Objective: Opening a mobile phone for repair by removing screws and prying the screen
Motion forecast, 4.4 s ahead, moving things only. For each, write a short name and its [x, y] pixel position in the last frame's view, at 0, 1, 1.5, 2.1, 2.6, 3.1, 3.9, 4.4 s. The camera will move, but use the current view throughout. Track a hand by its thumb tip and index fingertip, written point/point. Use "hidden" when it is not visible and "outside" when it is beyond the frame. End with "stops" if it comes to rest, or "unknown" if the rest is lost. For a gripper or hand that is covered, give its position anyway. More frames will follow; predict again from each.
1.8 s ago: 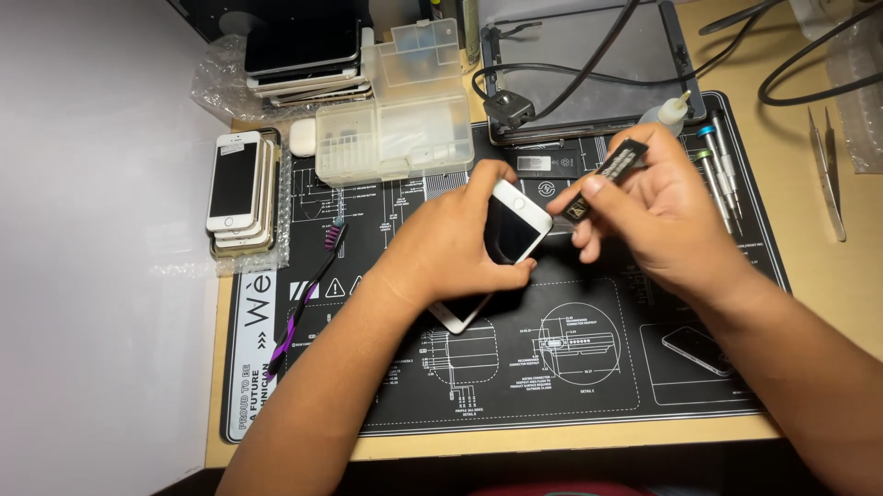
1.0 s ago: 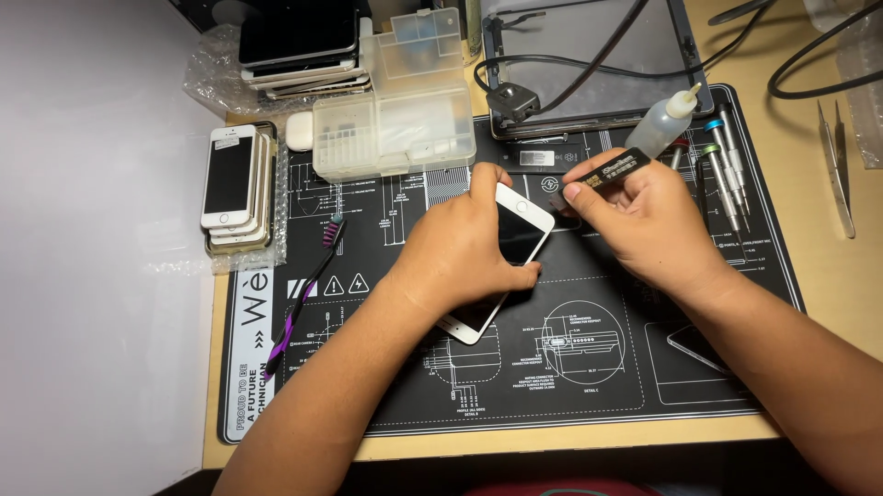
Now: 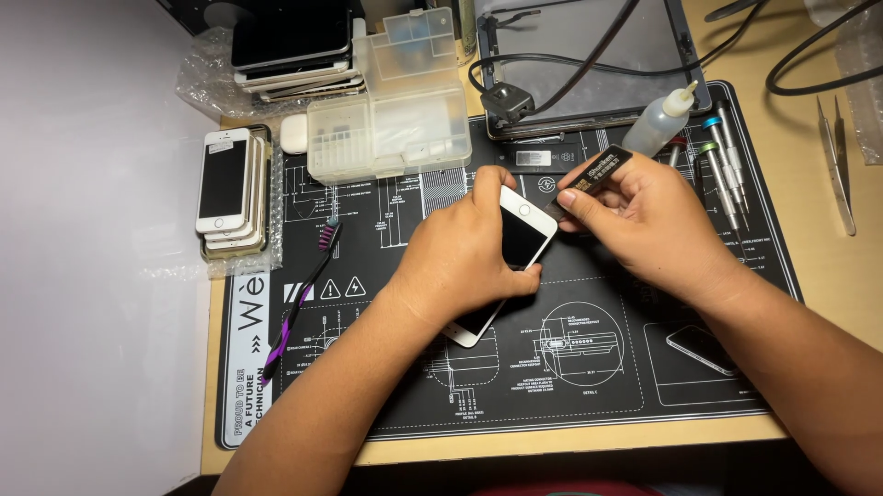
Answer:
red iPhone with white front: [506, 262] [523, 258] [516, 248] [518, 239] [529, 246] [533, 239] [489, 287] [507, 262]
black flat pry tool: [592, 176] [618, 174] [630, 170] [638, 172] [633, 177] [630, 196] [567, 233] [577, 250]
left hand: [536, 275]/[508, 190] [554, 267]/[524, 180] [553, 253]/[509, 167] [558, 241]/[496, 163] [569, 235]/[542, 193] [543, 219]/[526, 211] [512, 168]/[485, 212] [538, 189]/[509, 221]
right hand: [562, 194]/[557, 179] [582, 201]/[574, 194] [585, 190]/[586, 180] [587, 189]/[592, 176] [586, 198]/[590, 183] [580, 219]/[593, 197] [528, 256]/[535, 239] [533, 256]/[540, 245]

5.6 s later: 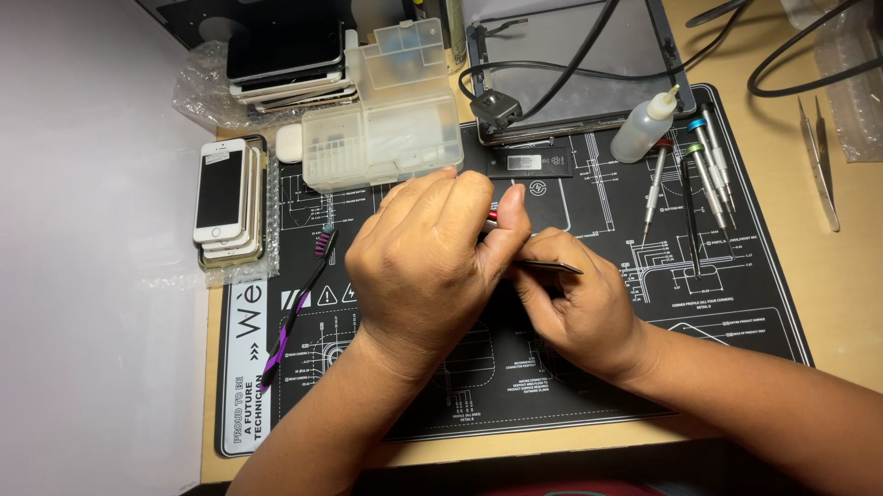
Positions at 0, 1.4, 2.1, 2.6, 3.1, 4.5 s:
red iPhone with white front: [488, 231] [480, 235] [471, 235] [468, 234] [489, 259] [482, 248]
black flat pry tool: [546, 266] [552, 305] [550, 206] [587, 180] [600, 198] [600, 198]
left hand: [507, 182]/[472, 224] [510, 190]/[467, 223] [519, 191]/[452, 216] [522, 194]/[447, 210] [539, 259]/[491, 211] [445, 200]/[437, 212]
right hand: [518, 267]/[516, 259] [531, 308]/[517, 293] [552, 219]/[565, 216] [571, 193]/[622, 189] [530, 289]/[520, 230] [531, 269]/[511, 232]

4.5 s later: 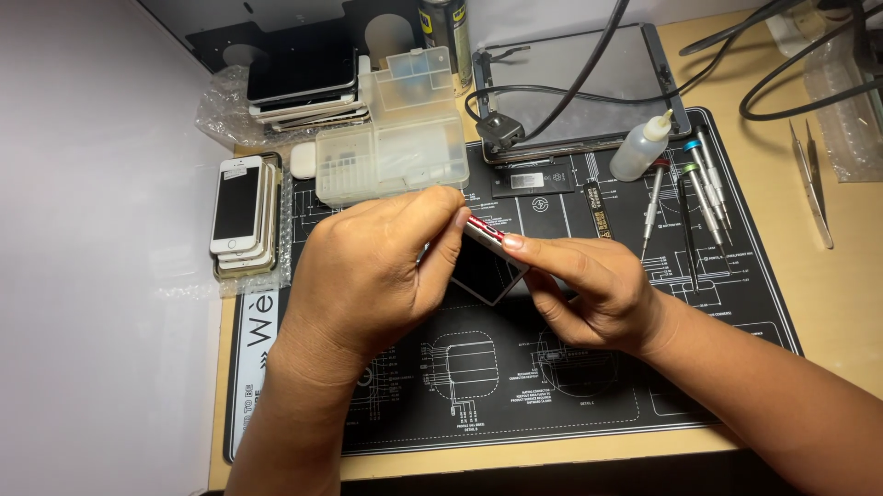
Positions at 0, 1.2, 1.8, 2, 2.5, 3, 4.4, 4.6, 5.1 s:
red iPhone with white front: [488, 260] [488, 260] [489, 260] [490, 261] [492, 262] [497, 261] [507, 240] stops
left hand: [454, 215]/[447, 226] [451, 200]/[462, 215] [454, 202]/[464, 218] [453, 204]/[461, 223] [458, 211]/[460, 233] [463, 217]/[462, 238] [519, 285]/[494, 203] stops
right hand: [535, 281]/[516, 246] [544, 286]/[531, 257] [548, 288]/[536, 262] [549, 288]/[536, 263] [550, 297]/[540, 268] [553, 298]/[545, 271] [556, 262]/[563, 218] [559, 260]/[562, 218] [559, 256]/[562, 214]

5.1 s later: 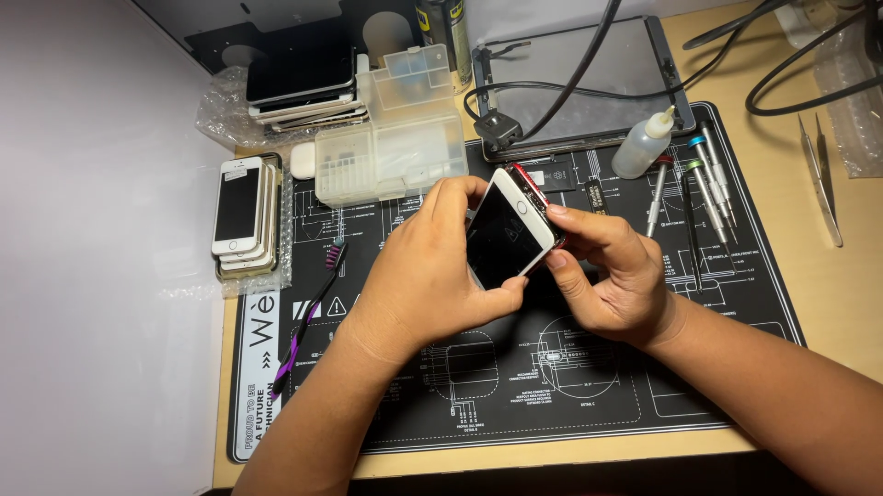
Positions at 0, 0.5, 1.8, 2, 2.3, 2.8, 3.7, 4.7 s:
red iPhone with white front: [502, 238] [506, 236] [517, 243] [521, 233] [525, 220] [534, 242] [530, 237] [529, 235]
left hand: [518, 280]/[486, 199] [521, 280]/[488, 195] [465, 239]/[468, 127] [518, 236]/[476, 173] [542, 273]/[510, 169] [533, 291]/[527, 194] [540, 285]/[523, 175] [540, 283]/[521, 181]
right hand: [558, 255]/[561, 213] [559, 251]/[562, 210] [545, 283]/[502, 274] [538, 297]/[502, 237] [530, 310]/[505, 201] [536, 297]/[526, 201] [540, 283]/[532, 234] [607, 234]/[626, 234]

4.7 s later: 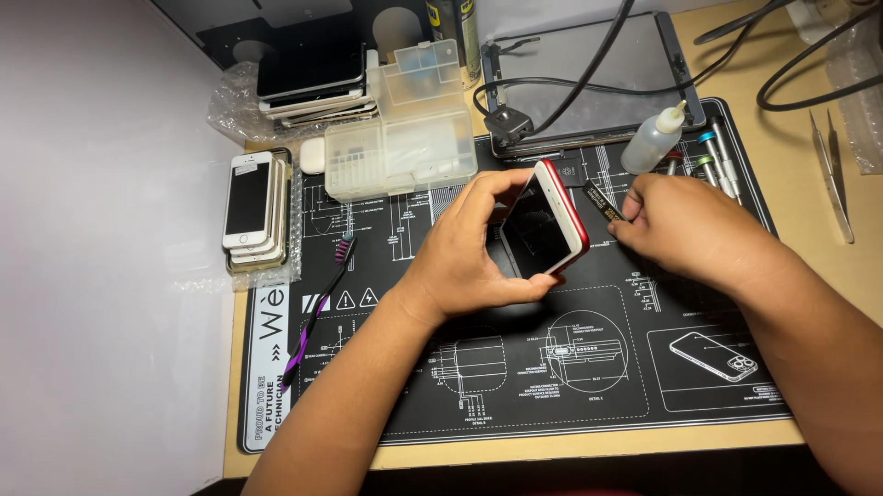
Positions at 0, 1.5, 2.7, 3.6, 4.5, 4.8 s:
red iPhone with white front: [539, 229] [526, 208] [515, 207] [511, 209] [535, 210] [543, 217]
black flat pry tool: [606, 208] [646, 222] [604, 182] stops
left hand: [550, 278]/[533, 175] [556, 244]/[483, 170] [550, 237]/[479, 155] [553, 231]/[478, 161] [531, 226]/[501, 173] [538, 229]/[490, 190]
right hand: [617, 229]/[635, 230] [599, 212]/[623, 197] [596, 210]/[628, 192] [534, 298]/[545, 183] [524, 279]/[571, 154] [527, 285]/[560, 160]

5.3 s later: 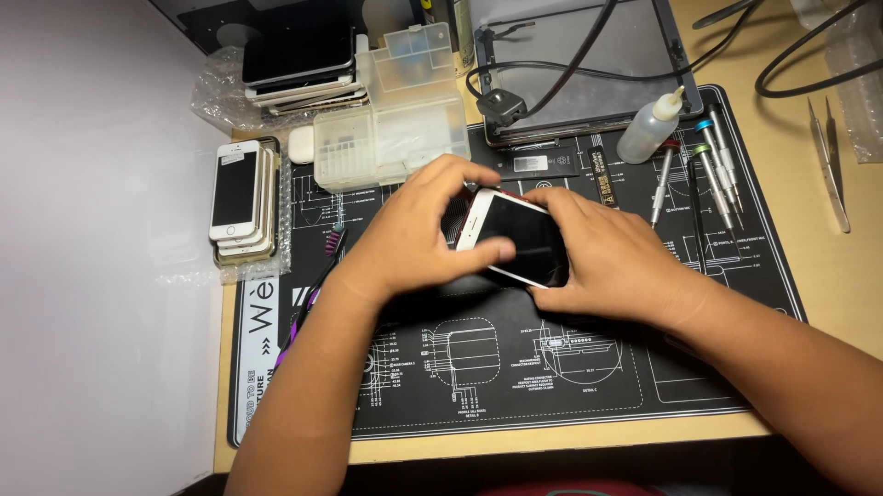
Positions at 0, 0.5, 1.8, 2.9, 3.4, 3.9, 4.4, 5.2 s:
red iPhone with white front: [521, 240] [523, 258] stops
left hand: [507, 253]/[495, 185] [483, 311]/[473, 230] [483, 318]/[481, 244] [488, 278]/[488, 240] [476, 229]/[482, 237] [456, 219]/[475, 222] [461, 212]/[464, 228] [463, 206]/[450, 236]
right hand: [538, 294]/[528, 202] [545, 306]/[506, 220] [539, 315]/[507, 238] [537, 273]/[521, 225] [557, 222]/[541, 202] [570, 216]/[548, 181] [558, 212]/[548, 171] [562, 233]/[542, 265]

